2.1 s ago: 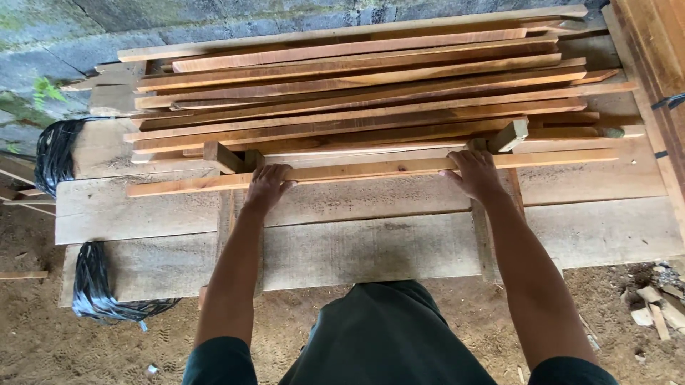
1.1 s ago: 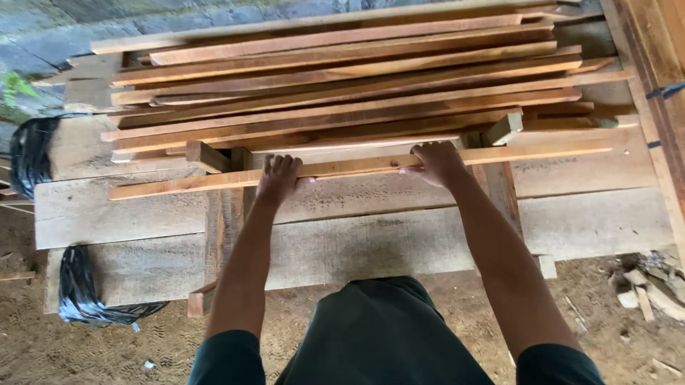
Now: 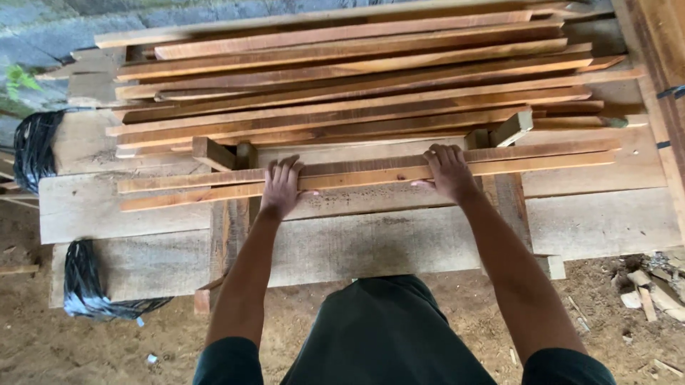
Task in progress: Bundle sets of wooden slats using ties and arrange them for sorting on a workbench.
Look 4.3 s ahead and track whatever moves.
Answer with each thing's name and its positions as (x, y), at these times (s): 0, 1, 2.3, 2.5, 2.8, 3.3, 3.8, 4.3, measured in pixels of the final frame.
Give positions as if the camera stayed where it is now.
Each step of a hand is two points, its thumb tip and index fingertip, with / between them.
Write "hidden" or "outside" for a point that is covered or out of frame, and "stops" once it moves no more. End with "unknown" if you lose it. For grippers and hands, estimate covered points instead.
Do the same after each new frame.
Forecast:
light orange slat with a dark knot: (367, 179) (353, 178) (364, 173) stops
left hand: (318, 192)/(300, 165) (292, 177)/(305, 168) (300, 141)/(291, 154) (296, 145)/(292, 152) (295, 144)/(291, 151) (266, 117)/(261, 118) (271, 113)/(267, 98) (265, 108)/(252, 88)
right hand: (415, 181)/(424, 153) (428, 178)/(409, 154) (413, 132)/(423, 140) (412, 135)/(423, 146) (420, 140)/(423, 146) (420, 102)/(428, 98) (415, 91)/(425, 75) (430, 89)/(439, 66)

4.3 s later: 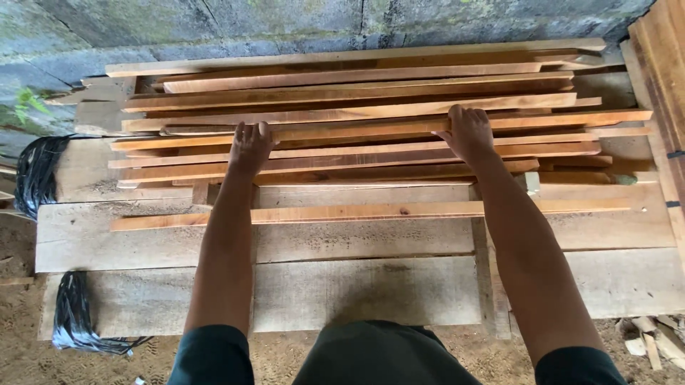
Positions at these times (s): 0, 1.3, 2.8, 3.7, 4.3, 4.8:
orange-brown wooden slat: (380, 128) (364, 212) (372, 214) (371, 204) stops
left hand: (274, 145)/(263, 127) (275, 211)/(262, 205) (289, 220)/(280, 203) (291, 218)/(267, 203) (301, 220)/(286, 203) (299, 215)/(282, 204)
right hand: (442, 136)/(452, 116) (450, 218)/(448, 197) (433, 215)/(440, 197) (433, 214)/(443, 191) (422, 215)/(435, 197) (434, 212)/(445, 199)

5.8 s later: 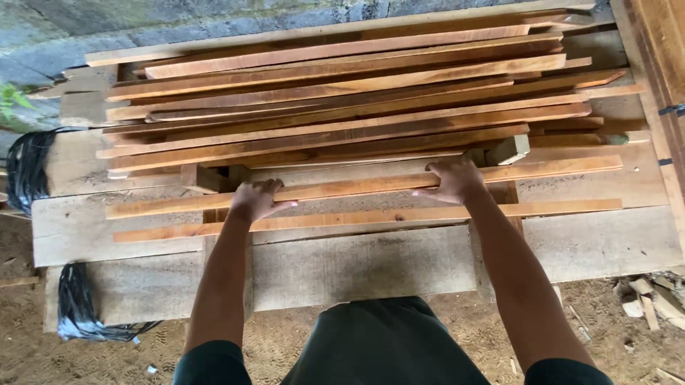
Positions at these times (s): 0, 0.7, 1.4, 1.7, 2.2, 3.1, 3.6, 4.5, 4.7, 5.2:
light orange slat with a dark knot: (368, 217) (368, 217) (368, 217) (368, 217) (368, 217) (368, 217) (368, 217) (366, 213) (370, 204) (366, 203)
orange-brown wooden slat: (366, 186) (364, 187) (363, 191) (359, 188) (348, 191) (360, 191) stops
left hand: (293, 205)/(278, 189) (275, 200)/(267, 186) (283, 199)/(271, 187) (286, 204)/(273, 191) (281, 197)/(272, 183) (290, 207)/(273, 190) (287, 207)/(272, 192) (287, 224)/(274, 215) (288, 219)/(272, 198) (276, 216)/(272, 191)
right hand: (419, 195)/(430, 173) (425, 188)/(438, 173) (419, 193)/(430, 178) (420, 196)/(427, 173) (422, 195)/(431, 180) (413, 192)/(426, 175) (418, 196)/(429, 176) (405, 217)/(420, 189) (416, 206)/(419, 174) (419, 206)/(412, 170)

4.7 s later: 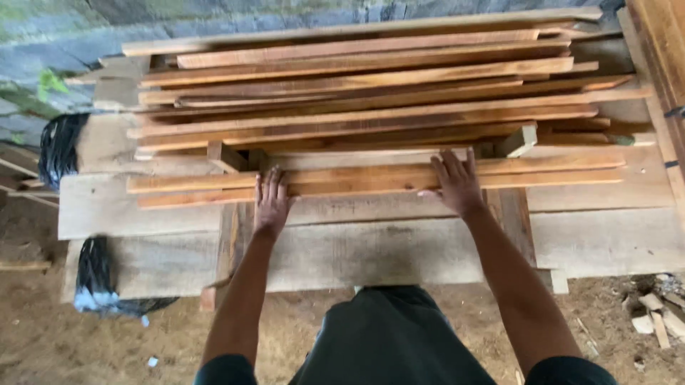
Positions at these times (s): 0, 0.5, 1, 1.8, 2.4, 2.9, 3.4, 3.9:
light orange slat with a dark knot: (379, 186) (375, 186) (376, 176) (382, 168) (375, 61) (368, 72) stops
left hand: (300, 197)/(285, 176) (287, 196)/(285, 169) (285, 190)/(278, 184) (298, 178)/(284, 167) (285, 66)/(266, 52) (304, 139)/(299, 115) (299, 135)/(294, 119) (294, 113)/(288, 100)
right hand: (424, 188)/(428, 155) (427, 189)/(422, 151) (446, 170)/(450, 165) (435, 170)/(448, 154) (441, 61)/(458, 38) (413, 126)/(422, 100) (419, 131)/(426, 111) (429, 101)/(434, 86)

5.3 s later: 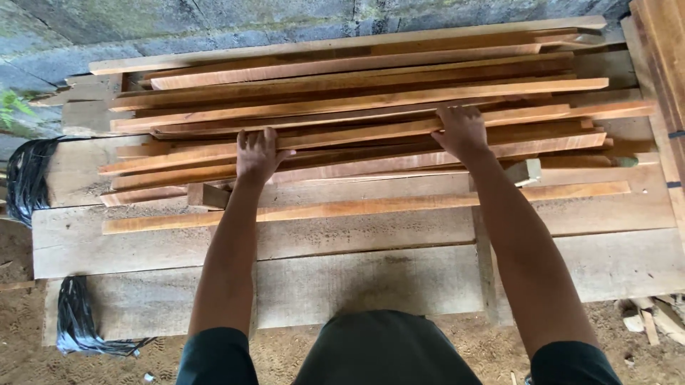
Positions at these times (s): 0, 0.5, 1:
thick golden-brown slat: (342, 137) (339, 159) (338, 229)
orange slat with a pointed end: (407, 130) (408, 151) (412, 152)
left hand: (292, 151)/(269, 132) (266, 164)/(248, 152) (276, 218)/(271, 211)
right hand: (437, 135)/(441, 115) (447, 157)/(474, 129) (437, 220)/(452, 196)

